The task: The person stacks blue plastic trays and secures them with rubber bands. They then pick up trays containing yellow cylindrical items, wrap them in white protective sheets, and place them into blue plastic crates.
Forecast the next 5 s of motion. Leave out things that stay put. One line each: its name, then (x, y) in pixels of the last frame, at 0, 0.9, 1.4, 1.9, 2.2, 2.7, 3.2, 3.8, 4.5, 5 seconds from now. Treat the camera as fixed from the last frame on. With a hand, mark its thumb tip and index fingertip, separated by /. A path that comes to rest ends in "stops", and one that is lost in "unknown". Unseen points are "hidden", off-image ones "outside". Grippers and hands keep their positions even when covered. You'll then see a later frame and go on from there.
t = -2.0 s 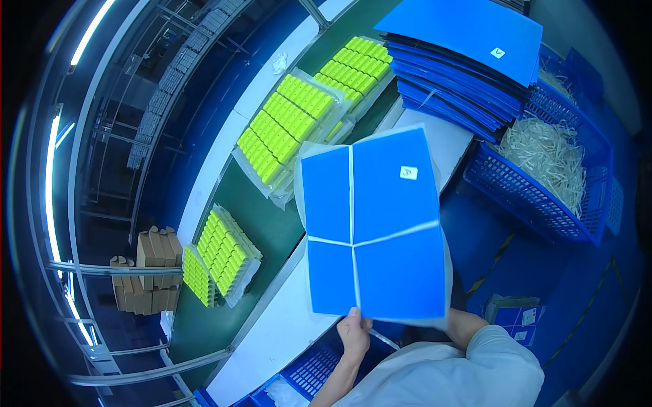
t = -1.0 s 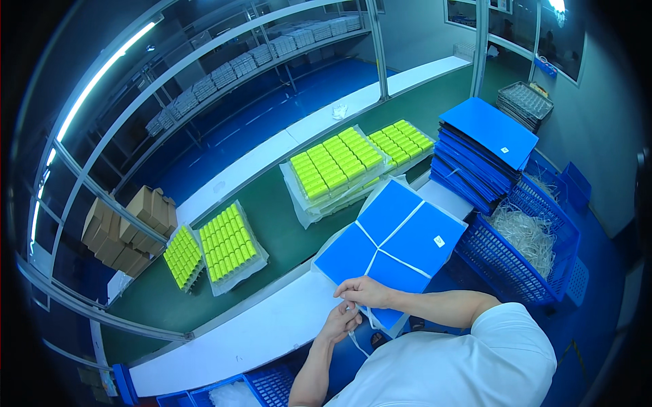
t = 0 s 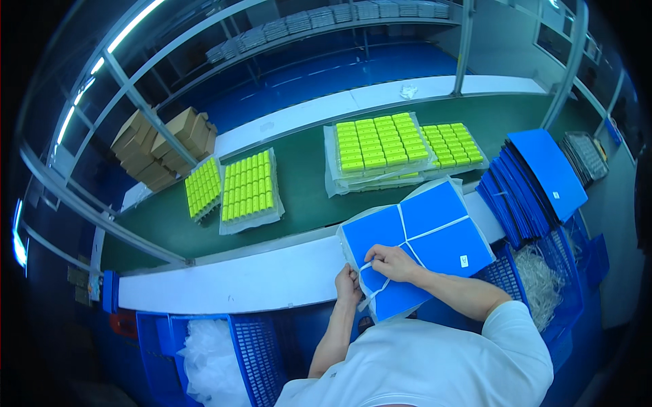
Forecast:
tied bundle with blue cover board: (416, 244) (440, 231) (440, 231) (440, 231) (440, 231) (448, 229) (454, 229) (457, 220) (483, 256) (473, 365)
white tying strap: (406, 241) (424, 235) (437, 231) (447, 223) (457, 219) (485, 215) (497, 205) (484, 201) (504, 255) (484, 363)
left hand: (342, 264)/(347, 271) (380, 244)/(385, 245) (391, 246)/(394, 241) (389, 235)/(388, 235) (389, 232)/(389, 239) (356, 231)/(361, 235) (494, 175)/(486, 178) (413, 176)/(411, 175) (436, 203)/(442, 207) (432, 312)/(429, 306)
right hand: (374, 265)/(367, 260) (387, 239)/(385, 233) (414, 259)/(404, 250) (397, 234)/(391, 232) (398, 227)/(394, 226) (436, 212)/(436, 202) (471, 207)/(468, 202) (493, 240)/(492, 235) (478, 234)/(475, 242) (474, 352)/(465, 355)

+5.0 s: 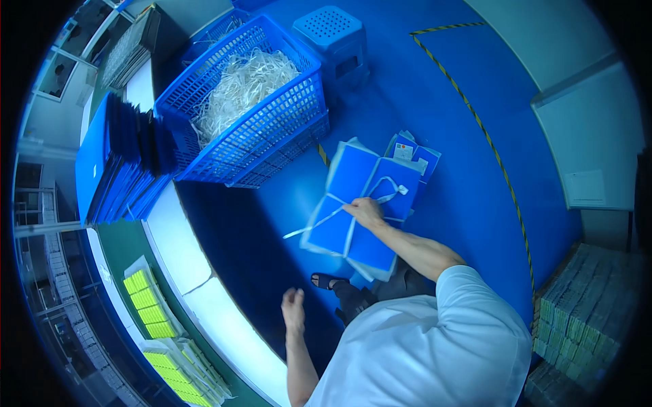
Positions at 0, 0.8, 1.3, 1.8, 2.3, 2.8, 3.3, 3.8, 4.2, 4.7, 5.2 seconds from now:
tied bundle with blue cover board: (362, 207) (405, 169) hidden hidden hidden hidden hidden hidden hidden hidden hidden
white tying strap: (357, 207) (414, 152) hidden hidden hidden hidden hidden hidden hidden hidden hidden
tall stack of trays of yellow cylinders: (183, 376) (183, 376) (183, 376) (213, 394) (232, 383) (229, 373) (200, 304) (203, 377) stops
low stack of trays of yellow cylinders: (151, 303) (151, 303) (151, 303) (151, 303) (135, 303) (122, 285) stops
left hand: (301, 293)/(296, 290) (340, 329)/(337, 328) (307, 405)/(309, 394) outside/(266, 404) outside/(244, 406) outside/(245, 403) (256, 404)/(260, 396) outside outside outside outside
right hand: (344, 207)/(350, 211) (330, 206)/(326, 201) (277, 357)/(276, 353) (209, 356)/(201, 358) (157, 315)/(155, 315) (200, 347)/(203, 343) (163, 297)/(168, 286) (140, 387)/(140, 382) outside (230, 403)/(226, 396) (233, 404)/(227, 396)

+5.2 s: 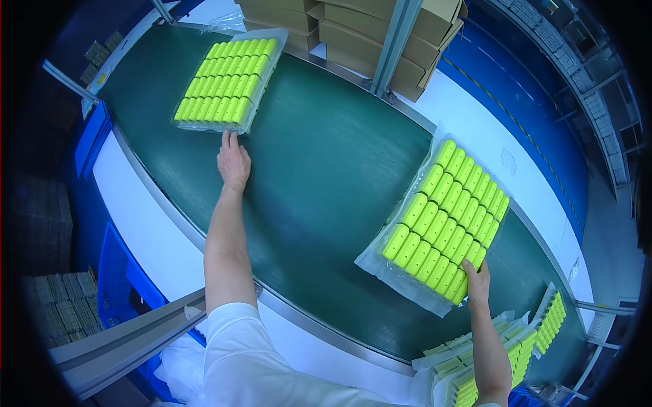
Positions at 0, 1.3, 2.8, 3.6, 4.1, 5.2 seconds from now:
stack of trays of yellow cylinders: (446, 223) (444, 237) (499, 279) (474, 265) stops
single tray of yellow cylinders: (226, 82) (350, 180) (304, 290) (331, 328) (344, 339) (354, 345)
left hand: (240, 148)/(234, 132) (331, 264)/(331, 263) (250, 336)/(247, 327) (271, 343)/(265, 323) (284, 349)/(273, 332) (215, 314)/(214, 310)
right hand: (466, 261)/(471, 255) (449, 271)/(459, 268) (479, 268)/(488, 251) (374, 361)/(375, 345) (360, 376)/(379, 362) (372, 400)/(391, 393)

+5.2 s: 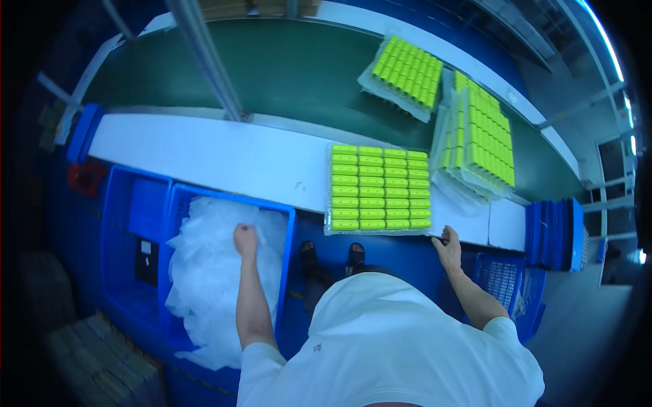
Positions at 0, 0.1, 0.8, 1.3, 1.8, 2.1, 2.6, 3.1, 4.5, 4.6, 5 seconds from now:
white protective sheet: hidden (225, 211) (301, 201) (365, 215) (388, 207) (405, 193) (410, 183) (408, 185) (395, 210) (395, 209) (403, 199)
left hand: (257, 228)/(255, 228) (225, 225)/(224, 225) (282, 215)/(277, 205) (337, 205)/(323, 195) (341, 188)/(332, 189) (361, 180)/(351, 177) (356, 160)/(345, 160) (361, 156)/(348, 151) (333, 171)/(328, 184) (343, 163)/(336, 177) (350, 162)/(345, 152)
right hand: (434, 245)/(446, 232) (418, 245)/(424, 235) (307, 184)/(302, 186) (403, 197)/(396, 197) (433, 200)/(424, 197) (440, 201)/(433, 203) (445, 211)/(441, 206) (436, 222)/(434, 221) (442, 220)/(440, 221) stops

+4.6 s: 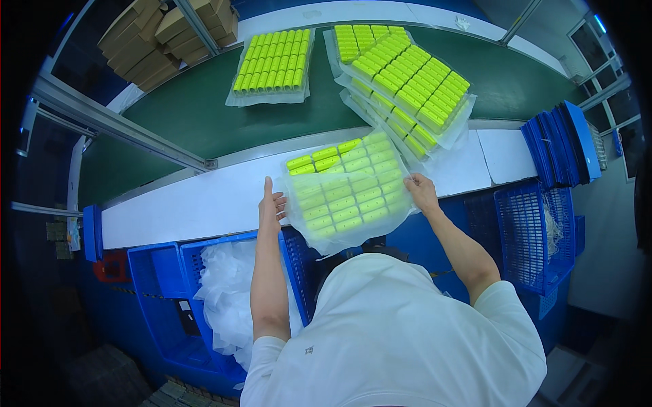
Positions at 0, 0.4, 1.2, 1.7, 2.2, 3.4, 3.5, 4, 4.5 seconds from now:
tall stack of trays of yellow cylinders: (411, 83) (411, 83) (421, 86) (463, 96) (488, 102) (472, 115) (475, 114) (488, 107) (491, 109)
white protective sheet: (349, 198) (346, 189) (390, 166) (390, 166) (390, 166) (390, 166) (390, 166) (390, 166) hidden
left hand: (276, 184)/(283, 195) (286, 177)/(278, 169) (344, 86)/(350, 94) (408, 112)/(407, 120) (432, 101)/(418, 93) (416, 109)/(423, 118) (420, 112)/(427, 119) (433, 106)/(440, 111) (433, 119)/(436, 121)
right hand: (406, 181)/(406, 181) (404, 184)/(407, 182) (451, 139)/(438, 139) (490, 121)/(480, 125) (492, 113)/(489, 115) unknown

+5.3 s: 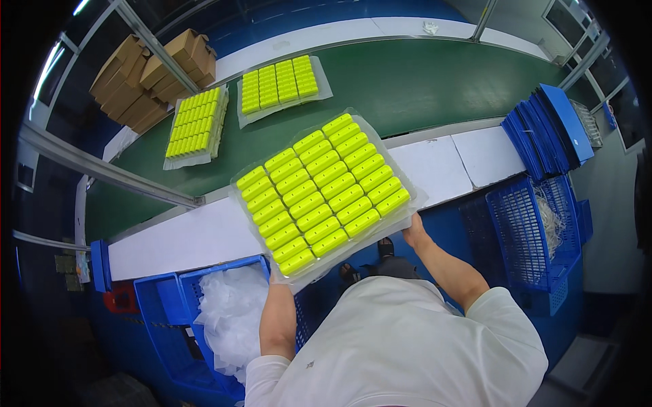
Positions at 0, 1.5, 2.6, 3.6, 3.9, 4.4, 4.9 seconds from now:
tall stack of trays of yellow cylinders: (323, 193) (354, 33) stops
stack of trays of yellow cylinders: (196, 125) (196, 125) (188, 135) (185, 128) (185, 127) (185, 132) (195, 145)
left hand: (283, 231)/(298, 223) (220, 177)/(231, 182) (182, 176)/(189, 172) (172, 163)/(182, 159) (161, 160)/(175, 158) (160, 157)/(172, 156) (160, 184)/(167, 189)
right hand: (406, 201)/(394, 200) (443, 217)/(446, 222) (208, 106)/(215, 107) (203, 100)/(211, 105) (205, 102)/(216, 107) (205, 105)/(217, 110) (204, 106)/(214, 101)

